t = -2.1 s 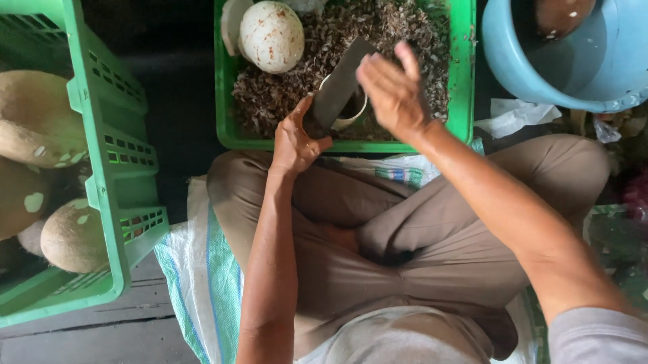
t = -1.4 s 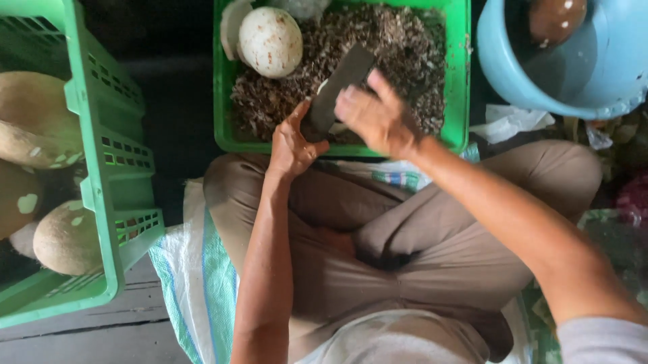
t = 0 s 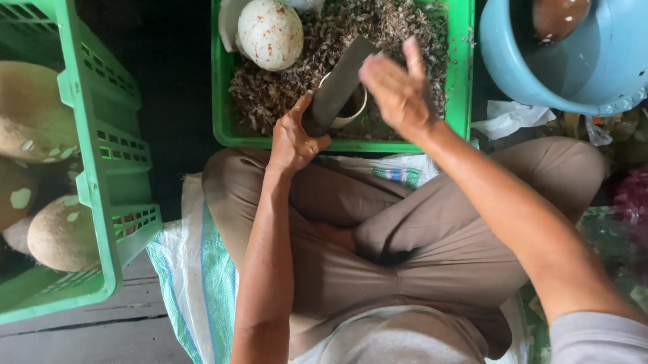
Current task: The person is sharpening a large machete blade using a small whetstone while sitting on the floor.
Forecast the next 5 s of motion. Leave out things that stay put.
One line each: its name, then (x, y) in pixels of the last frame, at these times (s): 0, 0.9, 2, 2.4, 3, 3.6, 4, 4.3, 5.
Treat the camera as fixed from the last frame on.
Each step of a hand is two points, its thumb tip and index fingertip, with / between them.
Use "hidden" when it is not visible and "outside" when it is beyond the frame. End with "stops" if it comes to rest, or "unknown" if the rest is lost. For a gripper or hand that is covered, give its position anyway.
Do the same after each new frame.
small flat metal blade: hidden hidden (384, 67) (391, 87) hidden hidden hidden hidden hidden
right hand: (358, 82)/(362, 60) (342, 96)/(342, 84) (396, 69)/(389, 50) (408, 87)/(396, 71) (357, 87)/(350, 75) (347, 70)/(348, 69) (357, 73)/(352, 71) (353, 81)/(347, 74) (532, 24)/(539, 27)

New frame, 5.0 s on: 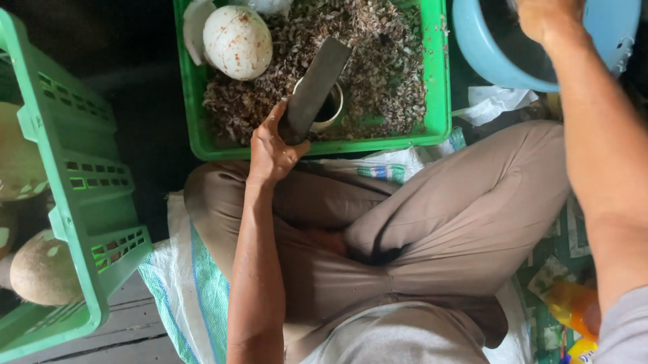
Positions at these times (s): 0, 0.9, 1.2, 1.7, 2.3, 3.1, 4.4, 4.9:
dark rectangular whetstone: (315, 90) (319, 87) (328, 78) (325, 88) stops
small flat metal blade: hidden (379, 54) (360, 59) (340, 76) (344, 87) (350, 97) (347, 102) (345, 101)
left hand: (310, 145)/(288, 97) (315, 137)/(291, 93) (350, 93)/(332, 80) (355, 102)/(325, 73) (363, 104)/(334, 73) (368, 113)/(341, 82) (350, 115)/(342, 100) (342, 110)/(333, 106)
right hand: (510, 6)/(518, 8) (390, 49)/(388, 43) (375, 62)/(374, 54) (349, 80)/(356, 80) (355, 76)/(343, 79) (356, 85)/(340, 94) (361, 100)/(361, 98) (362, 108)/(361, 97)

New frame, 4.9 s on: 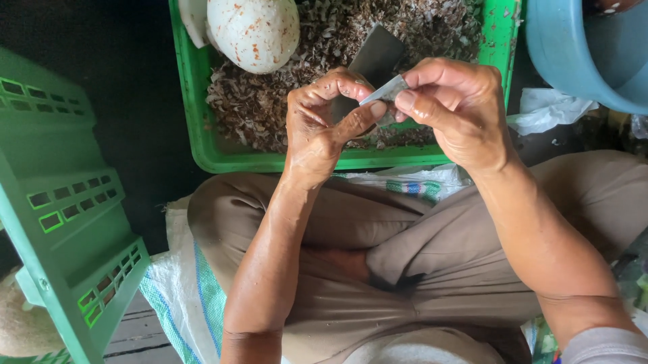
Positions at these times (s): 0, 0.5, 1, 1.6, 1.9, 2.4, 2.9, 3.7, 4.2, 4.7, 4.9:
dark rectangular whetstone: (359, 79) (359, 79) (359, 79) (359, 79) (359, 79) (359, 79) (359, 79) (346, 68) stops
small flat metal blade: (386, 97) (390, 99) (387, 98) (399, 116) (399, 119) (400, 102) hidden hidden hidden hidden hidden
left hand: (382, 112)/(371, 108) (383, 115)/(367, 112) (382, 112)/(365, 109) (388, 118)/(383, 119) (386, 117)/(385, 117) (378, 101)/(382, 103) (337, 113)/(299, 82) (332, 119)/(308, 70) (327, 119)/(304, 70) stops
right hand: (406, 104)/(407, 89) (405, 107)/(407, 90) (403, 98)/(399, 88) (407, 109)/(405, 101) (409, 110)/(406, 102) (406, 114)/(398, 85) (391, 75)/(379, 66) (361, 72)/(352, 64) (365, 52)/(372, 67) (342, 97)/(335, 96) (332, 91)/(356, 66)

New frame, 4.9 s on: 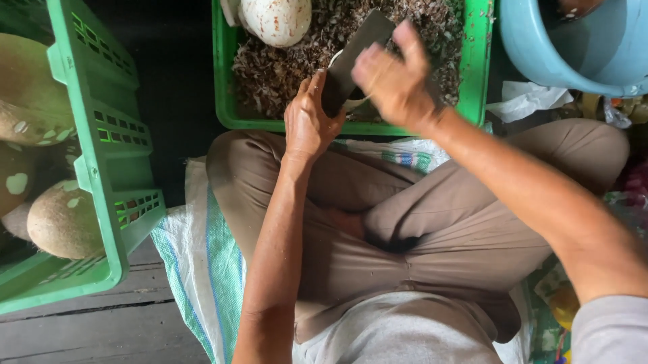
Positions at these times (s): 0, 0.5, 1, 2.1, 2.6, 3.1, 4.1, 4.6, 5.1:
right hand: (346, 79)/(364, 63) (361, 106)/(349, 94) (362, 87)/(356, 79) (440, 63)/(429, 43) (556, 0)/outside (513, 4)/outside (382, 51)/(375, 42) (369, 59)/(367, 54) (361, 78)/(364, 69)

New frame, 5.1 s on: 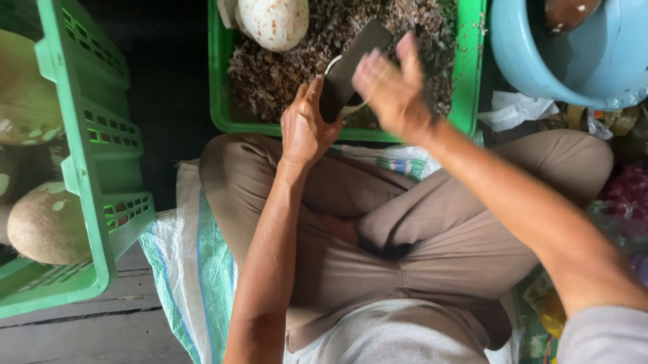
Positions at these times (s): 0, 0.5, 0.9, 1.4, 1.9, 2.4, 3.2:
small flat metal blade: hidden hidden hidden hidden (414, 76) (405, 87) hidden
right hand: (354, 82)/(356, 74) (349, 101)/(345, 94) (376, 60)/(368, 56) (406, 37)/(402, 18) (436, 75)/(419, 59) (424, 87)/(407, 69) (369, 82)/(361, 72)

